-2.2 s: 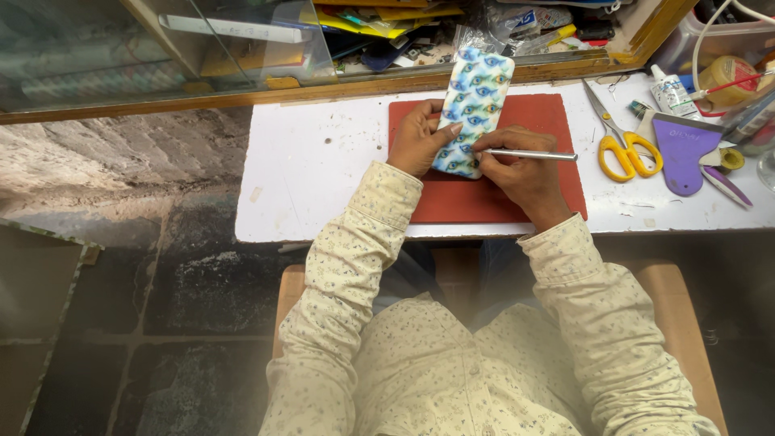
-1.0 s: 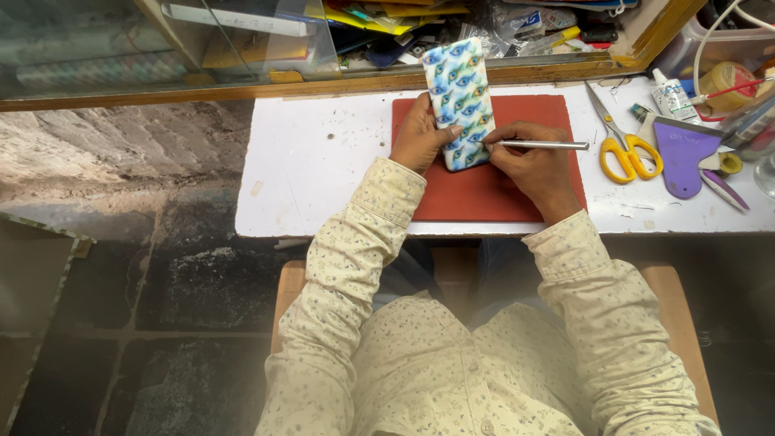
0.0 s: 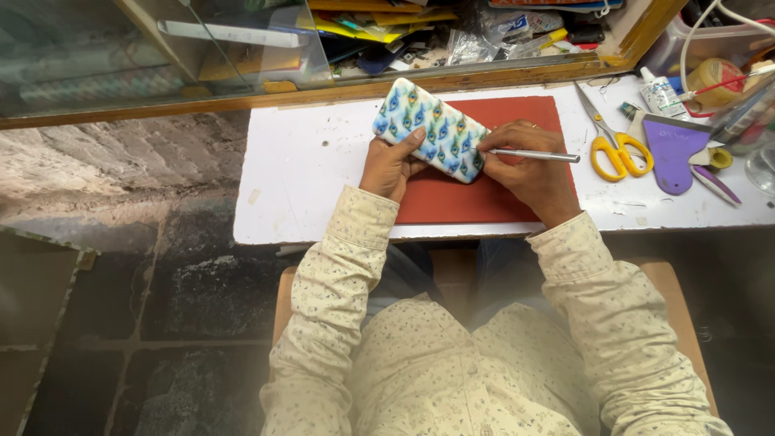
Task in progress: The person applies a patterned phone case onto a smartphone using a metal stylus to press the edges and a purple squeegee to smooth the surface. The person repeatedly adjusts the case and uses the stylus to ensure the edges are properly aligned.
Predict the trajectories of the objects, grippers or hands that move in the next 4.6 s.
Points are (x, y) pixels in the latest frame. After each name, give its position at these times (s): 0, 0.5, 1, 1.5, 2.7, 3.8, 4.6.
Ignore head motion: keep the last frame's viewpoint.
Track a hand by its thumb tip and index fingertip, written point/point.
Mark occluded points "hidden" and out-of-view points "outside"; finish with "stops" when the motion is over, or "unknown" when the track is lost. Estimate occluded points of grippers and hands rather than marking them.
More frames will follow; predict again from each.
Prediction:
smartphone with blue patterned cover: (432, 131) (429, 132) (426, 138) (424, 143) (415, 156) (473, 128) (466, 128)
silver metal stylus knife: (533, 154) (532, 155) (529, 159) (531, 157) (517, 150) (589, 107) (575, 106)
left hand: (421, 132)/(419, 118) (419, 134)/(416, 122) (407, 144)/(405, 131) (400, 146)/(400, 133) (400, 145)/(405, 129) (447, 143)/(444, 119) (486, 121)/(484, 102)
right hand: (489, 155)/(485, 145) (483, 152)/(485, 148) (482, 154)/(481, 151) (485, 155)/(483, 149) (476, 157)/(473, 151) (533, 106)/(531, 96) (513, 101)/(512, 89)

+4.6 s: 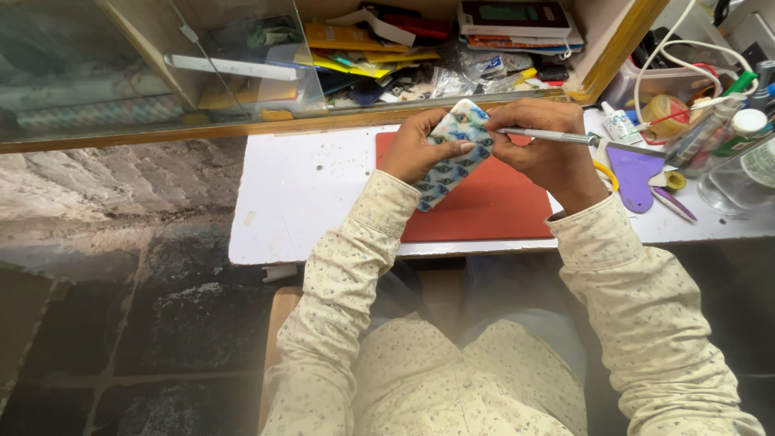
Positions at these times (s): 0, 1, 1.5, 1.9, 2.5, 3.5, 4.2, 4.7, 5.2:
smartphone with blue patterned cover: (451, 154) (456, 155) (458, 155) (458, 152) (466, 146) (449, 132) (446, 139) stops
silver metal stylus knife: (547, 134) (530, 110) (531, 112) (525, 127) (520, 125) (500, 143) (498, 150) (501, 150) (504, 149)
left hand: (468, 148)/(466, 131) (466, 129)/(461, 103) (465, 131)/(460, 111) (463, 125)/(453, 106) (462, 131)/(451, 108) (450, 139)/(447, 119) (451, 150)/(442, 133) stops
right hand: (493, 129)/(491, 119) (484, 118)/(482, 106) (483, 117)/(484, 108) (480, 116)/(481, 110) (474, 117)/(472, 110) (456, 133)/(458, 125) (455, 142)/(455, 136) (457, 143)/(457, 137) (459, 142)/(461, 140)

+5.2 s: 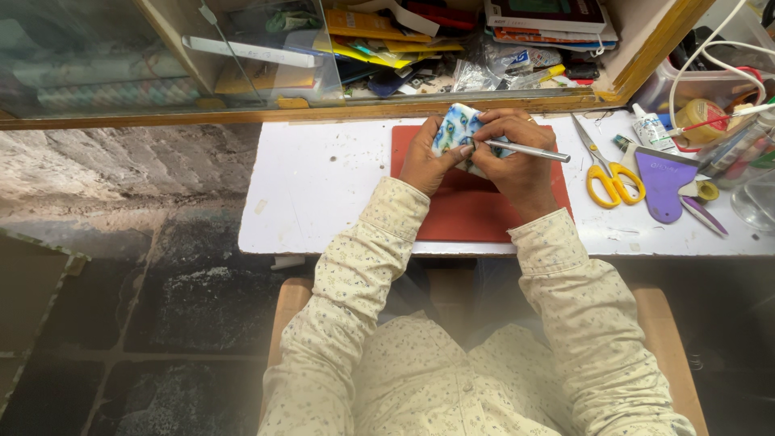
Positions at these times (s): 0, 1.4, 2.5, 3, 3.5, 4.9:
smartphone with blue patterned cover: (465, 136) (498, 145) (487, 131) (484, 125) (466, 127) (431, 131)
silver metal stylus knife: (524, 149) (522, 162) (524, 167) (521, 170) (517, 174) (508, 176)
left hand: (468, 148)/(460, 127) (471, 143)/(480, 150) (462, 140)/(467, 138) (463, 148)/(462, 127) (454, 151)/(447, 132) (434, 153)/(424, 128)
right hand: (477, 140)/(480, 137) (481, 168)/(480, 163) (481, 166)/(480, 158) (484, 167)/(482, 160) (479, 171)/(477, 164) (474, 171)/(472, 162)

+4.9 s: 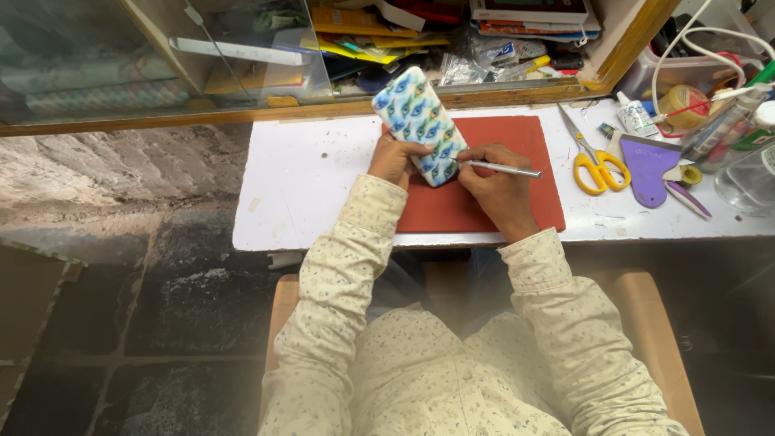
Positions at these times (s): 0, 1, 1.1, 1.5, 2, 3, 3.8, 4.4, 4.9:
smartphone with blue patterned cover: (423, 126) (408, 134) (407, 136) (407, 135) (410, 133) (474, 141) (463, 138) stops
silver metal stylus knife: (499, 167) (493, 170) (494, 170) (507, 156) (514, 151) (544, 106) (587, 128) (541, 104) (536, 108)
left hand: (426, 147)/(415, 123) (417, 152)/(410, 131) (417, 153)/(410, 132) (415, 153)/(408, 133) (413, 147)/(409, 129) (463, 140)/(450, 96) (454, 88)/(456, 95) (461, 98)/(462, 88) (460, 99)/(461, 89)
right hand: (465, 163)/(463, 154) (456, 163)/(457, 157) (456, 163)/(457, 156) (462, 161)/(461, 155) (472, 160)/(469, 152) (485, 97)/(488, 80) (567, 104)/(539, 98) (514, 97)/(518, 94) (509, 102)/(513, 96)

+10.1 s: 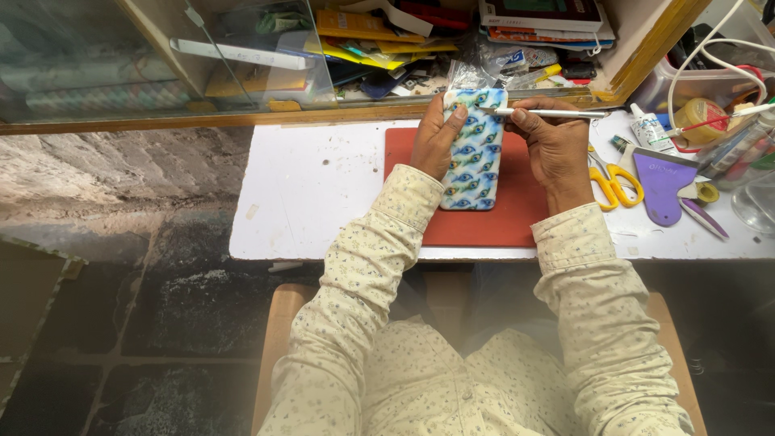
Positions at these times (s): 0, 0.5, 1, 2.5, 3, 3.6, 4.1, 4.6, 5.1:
left hand: (462, 107)/(470, 94) (459, 106)/(469, 97) (461, 106)/(469, 96) (478, 113)/(469, 100) (480, 116)/(469, 100) (483, 121)/(472, 99) (487, 124)/(475, 101) (492, 132)/(471, 95) (466, 107)/(461, 100)
right hand: (517, 112)/(519, 103) (517, 116)/(518, 107) (521, 110)/(524, 103) (519, 115)/(522, 106) (523, 116)/(523, 108) (527, 118)/(526, 109) (528, 121)/(528, 111) (531, 116)/(529, 109) (545, 104)/(538, 106)

